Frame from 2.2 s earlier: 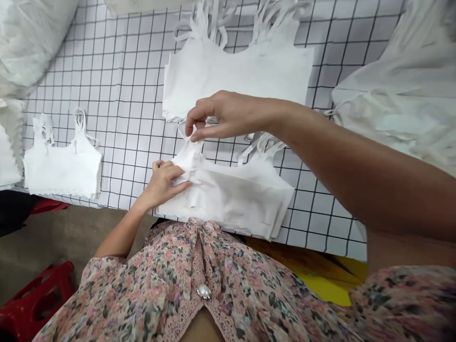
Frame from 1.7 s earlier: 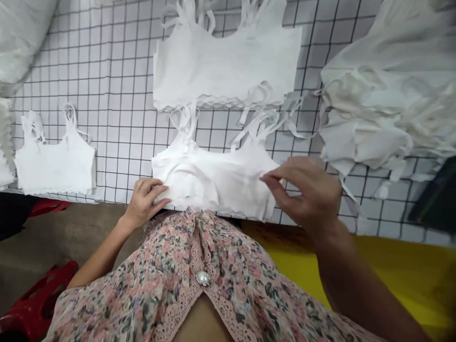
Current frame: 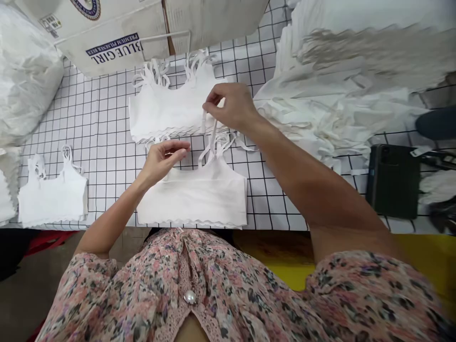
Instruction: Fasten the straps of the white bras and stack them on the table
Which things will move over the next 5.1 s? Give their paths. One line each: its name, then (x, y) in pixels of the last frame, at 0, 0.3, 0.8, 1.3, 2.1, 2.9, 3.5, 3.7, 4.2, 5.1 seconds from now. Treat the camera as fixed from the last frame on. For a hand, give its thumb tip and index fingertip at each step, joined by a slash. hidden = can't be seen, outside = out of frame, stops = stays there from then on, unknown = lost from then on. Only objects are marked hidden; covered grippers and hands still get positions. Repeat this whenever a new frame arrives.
white bra: (194, 195) (194, 197) (190, 197) (190, 193) (192, 199) (195, 202) (195, 204) (195, 205) (195, 205) (191, 199)
left hand: (188, 151)/(192, 147) (213, 164)/(221, 166) (219, 164)/(229, 171) (220, 163)/(226, 166) (221, 185)/(219, 182) (221, 169)/(214, 172) (208, 185)/(208, 187) (210, 188)/(210, 189) (213, 190)/(210, 191) (209, 186)/(203, 189)
right hand: (197, 107)/(208, 109) (212, 116)/(220, 120) (240, 185)/(236, 190) (225, 222)/(238, 229) (224, 176)/(230, 177) (216, 169)/(217, 171) (212, 181)/(215, 185) (213, 183)/(215, 188) (213, 183)/(214, 189) (206, 139)/(209, 138)

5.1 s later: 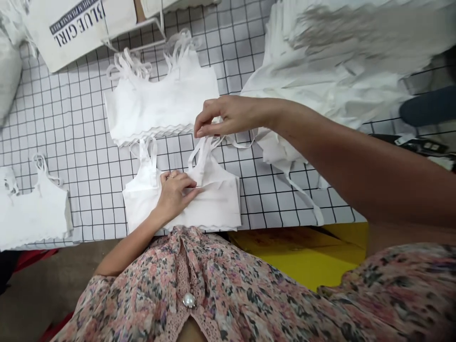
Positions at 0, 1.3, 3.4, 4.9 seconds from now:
flattened Blue Girl cardboard box: (107, 24) (107, 24) outside outside
left hand: (201, 188)/(195, 191) (161, 212)/(146, 187) (57, 56)/(40, 56) unknown
right hand: (194, 141)/(197, 138) (232, 196)/(242, 167) outside outside

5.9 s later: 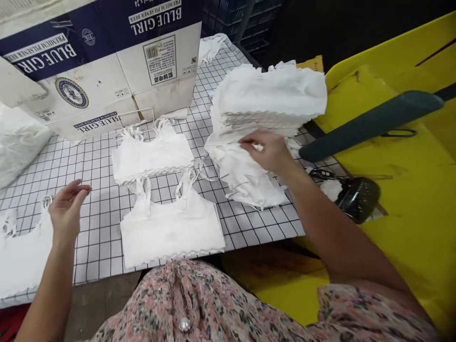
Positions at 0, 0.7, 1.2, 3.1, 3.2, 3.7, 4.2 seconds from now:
white bra: (249, 157) (286, 136) (252, 174) (208, 168) (196, 148) (152, 144) (170, 167)
left hand: (91, 189)/(82, 180) (215, 165)/(209, 153) (258, 105)/(230, 123) (160, 96)/(178, 104) (146, 74)/(160, 80) (109, 79)/(108, 90) (127, 85)/(146, 111)
right hand: (239, 145)/(239, 141) (292, 75)/(292, 80) (271, 163)/(272, 145) unknown

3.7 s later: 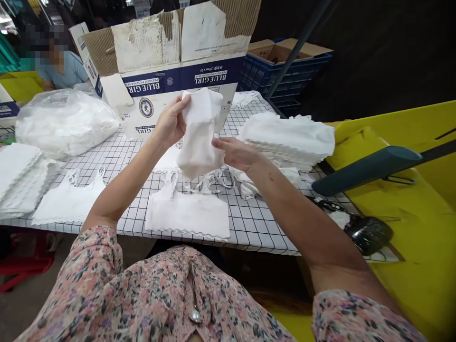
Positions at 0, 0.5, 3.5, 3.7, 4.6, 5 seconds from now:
white bra: (199, 133) (205, 152) hidden (197, 111) (194, 207) (194, 218)
left hand: (189, 96)/(188, 100) (196, 101)/(200, 117) unknown
right hand: (211, 138)/(205, 141) (189, 123)/(200, 116) unknown

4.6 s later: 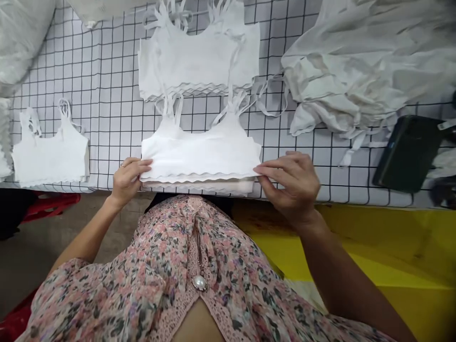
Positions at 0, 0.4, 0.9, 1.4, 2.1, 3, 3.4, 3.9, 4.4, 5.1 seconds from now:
white bra: (201, 155) (201, 165) (203, 165) (201, 168) (191, 164) (190, 163) (191, 167) (198, 168) (200, 171) (201, 171)
left hand: (146, 171)/(153, 171) (144, 176)/(154, 178) (177, 179)/(176, 154) (155, 121)/(160, 116) (173, 103)/(170, 105) (160, 81)/(166, 100) (172, 104)/(169, 115) (177, 151)/(175, 148) (179, 156)/(177, 159) (180, 156)/(178, 160)
right hand: (255, 170)/(249, 173) (247, 189)/(240, 191) (226, 190)/(230, 160) (176, 80)/(178, 87) (153, 50)/(160, 57) (167, 85)/(160, 90) (167, 115)/(160, 109) (183, 134)/(183, 140) (176, 148)/(180, 154) (173, 150)/(181, 155)

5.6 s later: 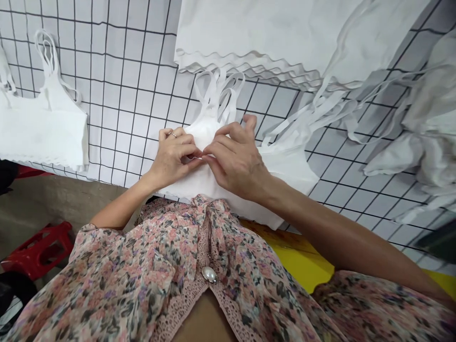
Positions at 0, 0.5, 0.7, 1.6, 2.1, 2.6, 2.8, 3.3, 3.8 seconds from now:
white bra: (228, 182) (227, 182) (227, 184) (231, 179) (227, 177) (231, 177) (223, 173) (214, 166) (233, 176)
left hand: (210, 157)/(198, 162) (207, 158)/(201, 162) (207, 160)/(200, 161) (199, 155)/(192, 156) (197, 155)/(190, 154) (194, 163)/(194, 135) (189, 174)/(187, 137) (250, 112)/(266, 90) (312, 80)/(315, 85)
right hand: (202, 153)/(201, 161) (203, 156)/(203, 159) (201, 151)/(208, 150) (234, 54)/(215, 61) (220, 56)/(204, 60) (219, 132)/(220, 88) (216, 191)/(227, 152) outside outside

